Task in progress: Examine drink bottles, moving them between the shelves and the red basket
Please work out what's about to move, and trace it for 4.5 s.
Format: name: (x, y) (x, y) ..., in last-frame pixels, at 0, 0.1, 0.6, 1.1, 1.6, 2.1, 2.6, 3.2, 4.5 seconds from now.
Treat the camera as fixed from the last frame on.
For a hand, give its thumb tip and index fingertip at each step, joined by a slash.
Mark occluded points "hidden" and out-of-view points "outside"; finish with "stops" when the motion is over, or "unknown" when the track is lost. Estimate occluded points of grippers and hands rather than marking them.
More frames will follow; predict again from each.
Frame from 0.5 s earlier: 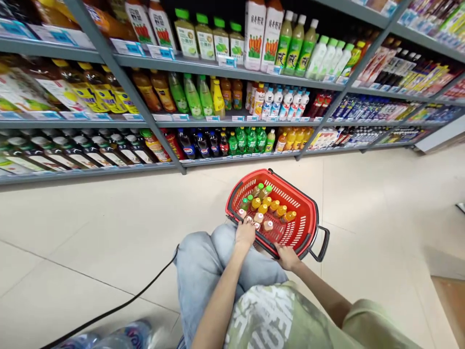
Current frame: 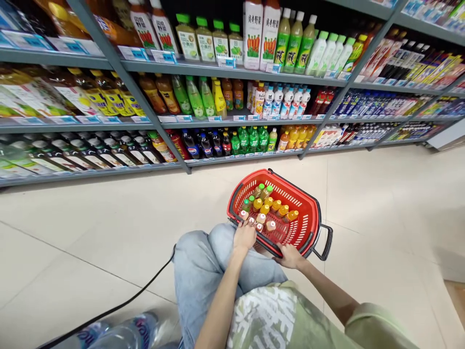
green apple drink bottle: (247, 206) (247, 206) (246, 205) (245, 204) (245, 214) (241, 235) (244, 225) (253, 226) (228, 235)
left hand: (255, 230)/(257, 227) (254, 228)/(255, 222) (251, 234)/(255, 233) (253, 229)/(258, 229) (247, 228)/(234, 213) (252, 254)/(242, 242) (252, 253)/(240, 233) (254, 253)/(239, 230) (227, 249)/(226, 231)
right hand: (275, 255)/(276, 246) (270, 238)/(270, 239) unknown

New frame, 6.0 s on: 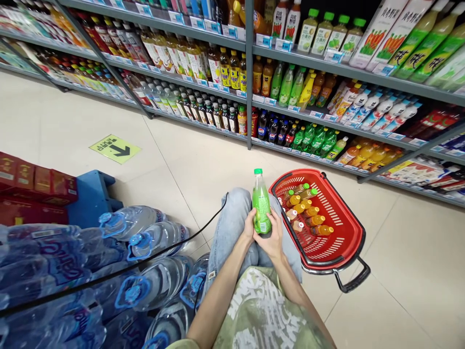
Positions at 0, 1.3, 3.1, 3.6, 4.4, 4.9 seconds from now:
green apple drink bottle: (262, 204) (261, 200) (278, 210) (280, 209) (271, 217) (269, 215)
right hand: (258, 228)/(267, 213) (259, 228)/(268, 210) (267, 219)/(280, 207) (269, 220)/(283, 209) (273, 221)/(272, 212) (280, 215)/(269, 213)

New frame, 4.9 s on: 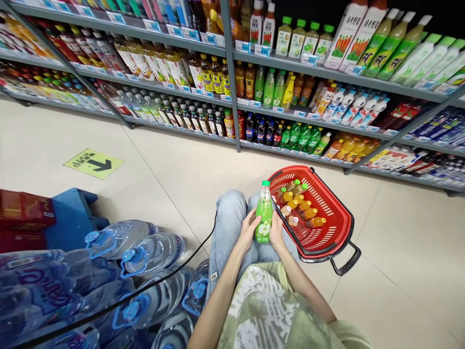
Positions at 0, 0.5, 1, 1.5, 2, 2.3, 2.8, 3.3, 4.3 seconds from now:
green apple drink bottle: (264, 213) (264, 214) (264, 214) (264, 213) (263, 214) (264, 213) (261, 218) (260, 219) (269, 228)
left hand: (261, 217)/(261, 208) (261, 216)/(261, 208) (261, 216)/(261, 209) (261, 216)/(261, 209) (261, 216)/(261, 209) (263, 218)/(258, 206) (260, 217)/(260, 209) (255, 219)/(258, 207) (277, 240)/(272, 219)
right hand: (275, 212)/(264, 211) (274, 211)/(263, 211) (274, 212)/(264, 212) (274, 212)/(264, 212) (274, 212)/(264, 210) (274, 213)/(267, 210) (269, 215)/(270, 218) (270, 214)/(270, 217) (270, 206)/(275, 207)

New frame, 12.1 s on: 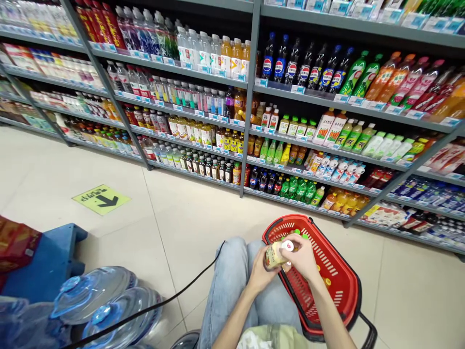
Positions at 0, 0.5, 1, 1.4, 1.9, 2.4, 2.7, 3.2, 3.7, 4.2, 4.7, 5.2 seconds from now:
left hand: (280, 268)/(274, 247) (271, 267)/(273, 262) (269, 263)/(272, 254) (266, 260)/(267, 256) (271, 261)/(270, 265) (270, 260)/(270, 265) (270, 260)/(270, 264) (270, 259)/(271, 260) (273, 257)/(270, 254) stops
right hand: (282, 249)/(281, 244) (269, 260)/(273, 245) (286, 255)/(274, 248) (284, 258)/(276, 254) (287, 257)/(279, 258) (287, 256)/(281, 263) (287, 256)/(281, 262) (287, 256)/(280, 260) (288, 256)/(280, 255) (284, 257)/(280, 258) (281, 257)/(283, 248) (285, 257)/(284, 248)

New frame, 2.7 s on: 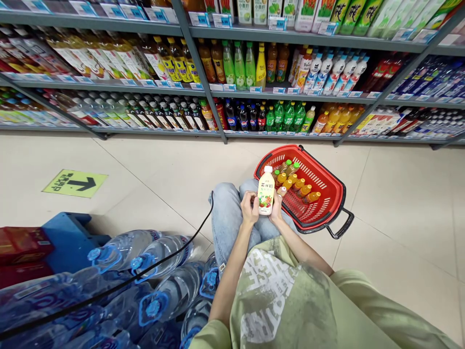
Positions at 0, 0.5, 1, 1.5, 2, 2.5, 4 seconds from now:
left hand: (256, 196)/(257, 200) (256, 195)/(258, 196) (259, 194)/(257, 191) (258, 194)/(256, 192) (258, 194)/(256, 192) (258, 194)/(257, 191) (261, 199)/(254, 185)
right hand: (274, 189)/(269, 195) (274, 189)/(268, 193) (275, 189)/(268, 189) (271, 191)/(267, 192) (267, 191)/(270, 183) (272, 190)/(270, 182) (313, 217)/(316, 215)

